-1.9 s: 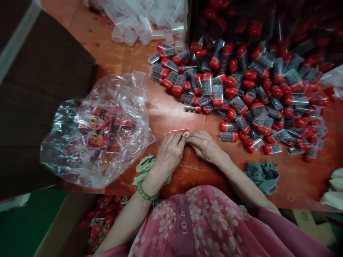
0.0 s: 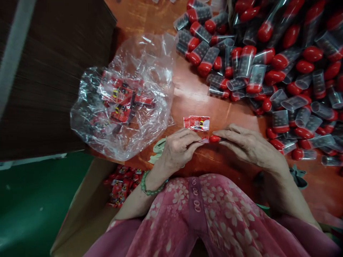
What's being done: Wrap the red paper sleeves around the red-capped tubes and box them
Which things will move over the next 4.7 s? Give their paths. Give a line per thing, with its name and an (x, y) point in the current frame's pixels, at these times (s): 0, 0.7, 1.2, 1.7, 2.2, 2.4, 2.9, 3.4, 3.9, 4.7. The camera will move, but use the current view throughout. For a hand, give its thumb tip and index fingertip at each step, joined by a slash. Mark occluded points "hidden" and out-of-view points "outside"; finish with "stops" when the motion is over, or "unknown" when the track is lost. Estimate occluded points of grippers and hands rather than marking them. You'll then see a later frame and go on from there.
red paper sleeve: (202, 141) (200, 143) (198, 144) (198, 145) (194, 136) (196, 132) (189, 126) (183, 118) (183, 114) (183, 114)
red-capped clear tube: (220, 140) (214, 143) (212, 143) (211, 145) (213, 141) (213, 137) (205, 139) (199, 132) (197, 128) (194, 126)
left hand: (203, 142)/(203, 141) (206, 147)/(205, 144) (206, 147)/(205, 145) (206, 147)/(202, 149) (199, 138)/(196, 122) (196, 148)/(198, 129) (198, 132)/(203, 133) (196, 127)/(198, 126) (190, 122)/(192, 124) (194, 118)/(197, 119)
right hand: (222, 143)/(211, 136) (212, 147)/(201, 140) (209, 147)/(205, 145) (209, 150)/(209, 148) (207, 147)/(205, 138) (207, 144)/(208, 136) (207, 142)/(206, 130) (201, 137)/(200, 130) (200, 136)/(198, 127) (195, 133)/(196, 126)

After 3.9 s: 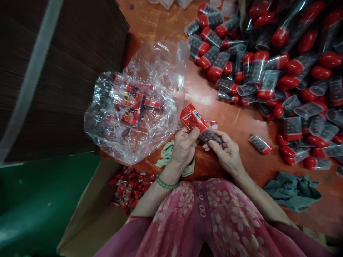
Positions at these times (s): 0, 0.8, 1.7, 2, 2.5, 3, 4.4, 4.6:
red paper sleeve: (193, 119) (192, 119) (195, 123) (201, 126) (198, 137) hidden hidden hidden
red paper sleeve: (211, 124) (211, 124) (211, 124) (211, 124) (211, 124) (205, 129) (211, 128) (209, 129)
red-capped clear tube: (260, 144) (260, 144) (260, 144) (260, 144) (260, 144) (260, 144) (267, 139) (252, 136)
left hand: (200, 128)/(201, 129) (205, 124)/(207, 125) (202, 120)/(209, 124) (208, 125)/(216, 130) (207, 141)/(214, 147) (126, 204)/(122, 195) (209, 129)/(209, 133) (212, 137)/(211, 138)
right hand: (209, 142)/(207, 132) (204, 138)/(204, 130) (207, 137)/(208, 129) (210, 140)/(212, 136) (206, 152)/(206, 142) (212, 135)/(211, 128) (260, 143)/(257, 129) (257, 141)/(264, 127)

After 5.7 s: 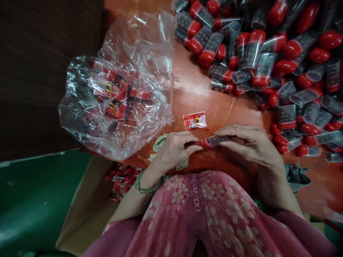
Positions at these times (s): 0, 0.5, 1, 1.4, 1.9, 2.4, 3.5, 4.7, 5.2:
red paper sleeve: (195, 143) (198, 144) (198, 148) (195, 153) (200, 155) (201, 158) hidden hidden hidden
red-capped clear tube: (215, 141) (212, 140) (210, 145) (208, 150) (210, 149) (206, 151) hidden hidden hidden
red-capped clear tube: hidden hidden hidden hidden hidden hidden hidden (247, 71) (249, 100)
left hand: (202, 148)/(200, 145) (206, 146)/(205, 147) (208, 149)/(209, 139) (205, 156)/(196, 158) (209, 156)/(200, 159) (211, 148)/(208, 157) unknown
right hand: (220, 144)/(213, 139) (214, 141)/(209, 136) (214, 147)/(212, 138) (213, 153)/(212, 143) (214, 152)/(209, 139) (204, 159)/(205, 134) (199, 137)/(194, 126) (233, 84)/(232, 74) (258, 101)/(265, 85)

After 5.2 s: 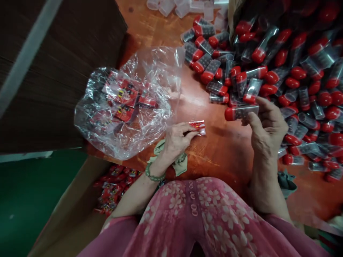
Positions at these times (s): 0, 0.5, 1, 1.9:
red paper sleeve: (196, 126) (198, 140) (197, 139) (189, 144)
red-capped clear tube: (241, 112) (223, 138) (225, 139) (210, 141)
left hand: (197, 131)/(197, 133) (202, 145)/(197, 145) (194, 142)/(196, 141) (196, 148)/(193, 146)
right hand: (248, 113)/(252, 101) (230, 141)/(231, 134) (233, 142)/(234, 133) (219, 145)/(216, 140)

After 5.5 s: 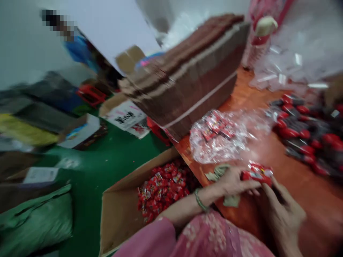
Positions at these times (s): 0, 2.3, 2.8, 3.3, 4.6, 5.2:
red paper sleeve: (261, 169) (267, 175) hidden hidden (267, 183) (255, 187)
red-capped clear tube: (299, 155) hidden hidden (283, 173) (295, 189) (284, 189)
left hand: (268, 190)/(263, 185) (262, 179)/(258, 176) unknown

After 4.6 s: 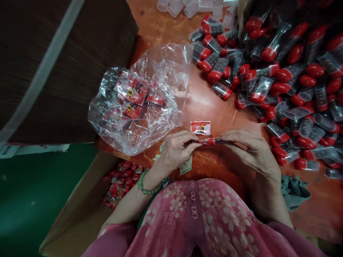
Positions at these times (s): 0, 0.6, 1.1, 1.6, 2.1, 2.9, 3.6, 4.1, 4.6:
red paper sleeve: (204, 141) (195, 149) (193, 146) (189, 137) (183, 122) (190, 117) (195, 119) (191, 119) (188, 119)
red-capped clear tube: (220, 141) (211, 147) (208, 143) (206, 138) (201, 131) (200, 133) (203, 135) stops
left hand: (201, 143)/(199, 143) (205, 154)/(200, 154) (203, 152)/(200, 150) (196, 135)/(197, 129) (197, 127)/(196, 131) (201, 126)/(201, 127) (206, 132)/(204, 129) (202, 133)/(201, 128) (199, 129)/(203, 131)
right hand: (225, 147)/(219, 143) (215, 149)/(209, 144) (210, 148)/(207, 143) (209, 140)/(210, 132) (206, 135)/(206, 127) (198, 138)/(202, 137) (199, 144)/(203, 141) (196, 146)/(201, 142) (198, 142)/(201, 136)

